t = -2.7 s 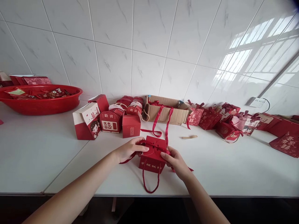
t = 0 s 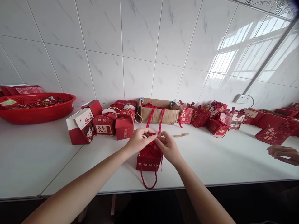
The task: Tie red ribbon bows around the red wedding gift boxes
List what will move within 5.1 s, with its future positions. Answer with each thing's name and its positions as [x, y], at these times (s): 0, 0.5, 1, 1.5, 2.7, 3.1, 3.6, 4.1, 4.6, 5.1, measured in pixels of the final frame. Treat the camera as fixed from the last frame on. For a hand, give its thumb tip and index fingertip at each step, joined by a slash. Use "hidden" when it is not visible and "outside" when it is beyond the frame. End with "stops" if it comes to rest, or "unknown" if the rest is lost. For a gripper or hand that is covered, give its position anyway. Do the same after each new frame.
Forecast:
red satin ribbon: [156, 138] [153, 140] [150, 142] [146, 140] [150, 141] [151, 141] [150, 143] [151, 142] [150, 141] [153, 149]
left hand: [158, 136]/[156, 137] [156, 135]/[155, 136] [144, 144]/[137, 148] [152, 134]/[149, 141] [150, 144]/[147, 142] [150, 144]/[146, 142] [149, 144]/[147, 144] [148, 144]/[148, 143] [149, 143]/[149, 143] [150, 148]/[151, 150]
right hand: [155, 138]/[159, 139] [152, 140]/[151, 142] [151, 141]/[151, 146] [150, 145]/[146, 145] [151, 140]/[157, 141] [152, 139]/[155, 140] [151, 145]/[149, 143] [152, 144]/[151, 147] [151, 142]/[148, 148] [155, 153]/[151, 153]

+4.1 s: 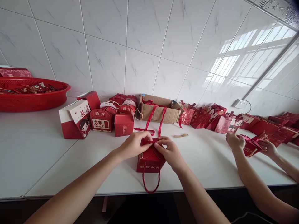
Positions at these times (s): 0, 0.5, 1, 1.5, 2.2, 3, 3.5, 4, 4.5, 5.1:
red hexagonal gift box with cord handle: [150, 158] [148, 160] [149, 164] [151, 164] [151, 164] [151, 163] [151, 164] [151, 163] [152, 164] [151, 166]
red satin ribbon: [153, 142] [153, 141] [155, 149] [156, 151] [152, 149] [150, 151] [151, 151] [152, 150] [153, 150] [155, 149]
left hand: [151, 143]/[151, 143] [152, 143]/[152, 142] [153, 148]/[153, 150] [150, 148]/[152, 150] [147, 149]/[151, 150] [148, 152]/[148, 150] [149, 148]/[146, 147] [155, 147]/[146, 149] [156, 144]/[147, 147] [158, 152]/[152, 151]
right hand: [155, 143]/[153, 146] [154, 142]/[151, 148] [158, 154]/[154, 154] [174, 151]/[166, 156] [160, 147]/[151, 147] [161, 155]/[147, 157] [160, 155]/[147, 160] [160, 154]/[148, 160] [161, 152]/[150, 159] [160, 143]/[161, 135]

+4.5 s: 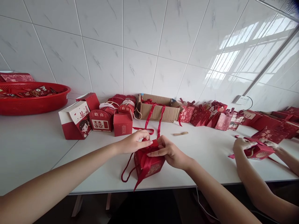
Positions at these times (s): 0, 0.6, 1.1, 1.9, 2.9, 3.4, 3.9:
red hexagonal gift box with cord handle: [149, 162] [148, 163] [148, 164] [147, 163] [145, 155] [145, 151] [145, 148]
red satin ribbon: [150, 148] [153, 147] [153, 147] [154, 147] [153, 140] [153, 137] [152, 135]
left hand: [153, 142]/[145, 145] [155, 149]/[149, 149] [155, 151]/[147, 149] [153, 154]/[148, 149] [154, 141]/[148, 141] [152, 139]/[147, 138] [152, 140]/[146, 138]
right hand: [159, 150]/[148, 156] [156, 141]/[158, 133] [154, 147]/[159, 151] [158, 142]/[163, 146] [156, 141]/[157, 140] [156, 136]/[157, 140] [156, 134]/[157, 137]

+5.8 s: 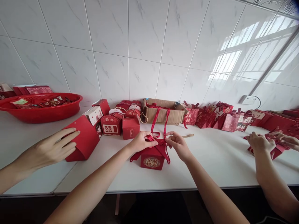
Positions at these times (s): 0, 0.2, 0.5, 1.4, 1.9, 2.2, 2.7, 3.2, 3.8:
red hexagonal gift box with cord handle: [153, 156] [153, 156] [152, 156] [154, 156] [155, 157] [155, 157] [160, 164] [202, 150] [234, 134]
red satin ribbon: [160, 142] [160, 142] [160, 143] [162, 143] [157, 145] [157, 145] [162, 153] [203, 140] [236, 128]
left hand: [159, 143]/[154, 145] [159, 144]/[153, 144] [159, 145]/[154, 144] [160, 145]/[154, 144] [151, 128]/[156, 135] [146, 125]/[154, 136] [149, 128]/[153, 138] [151, 131]/[153, 138] [153, 134]/[154, 140]
right hand: [166, 138]/[166, 136] [167, 138]/[167, 136] [167, 139]/[168, 137] [168, 141]/[174, 140] [173, 156]/[168, 142] [161, 168]/[163, 145] [165, 179]/[167, 154] [195, 161]/[212, 155] [198, 162]/[206, 158]

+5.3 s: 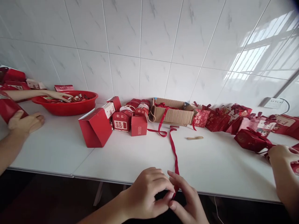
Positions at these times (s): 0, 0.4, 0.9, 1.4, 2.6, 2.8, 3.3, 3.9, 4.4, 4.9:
red satin ribbon: [176, 159] [166, 176] [137, 153] [138, 157] [164, 133] stops
white and red printed card tag: hidden hidden hidden hidden hidden hidden hidden hidden [176, 102] [200, 115]
left hand: [172, 196]/[175, 199] [133, 152]/[134, 155] [92, 151]/[91, 151] [103, 151]/[103, 153] [168, 117]/[166, 115] [167, 121]/[164, 121] [164, 126]/[164, 125] stops
right hand: [170, 206]/[169, 176] [180, 188]/[179, 193] [189, 170]/[184, 170] [189, 166]/[186, 167] unknown

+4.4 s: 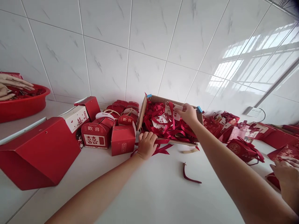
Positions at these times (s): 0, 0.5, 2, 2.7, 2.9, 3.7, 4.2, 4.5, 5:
open cardboard box of ribbons: [169, 121] [168, 122] [176, 130] stops
large plain red folded gift box: [40, 154] [40, 154] [40, 154] [39, 159] [39, 161] [149, 205] [147, 211] [146, 212] [120, 209]
white and red printed card tag: [174, 111] [209, 134] [181, 210] [170, 186] [170, 186] hidden hidden hidden [168, 182]
left hand: [154, 141]/[156, 140] [155, 141]/[156, 140] outside/[180, 212] unknown
right hand: [176, 110]/[179, 109] [197, 119]/[195, 123] [178, 170]/[171, 173] [180, 188]/[183, 179] [190, 194]/[210, 183] [173, 196]/[179, 170] [173, 197]/[171, 191] [171, 196]/[170, 190] [168, 194]/[175, 169]

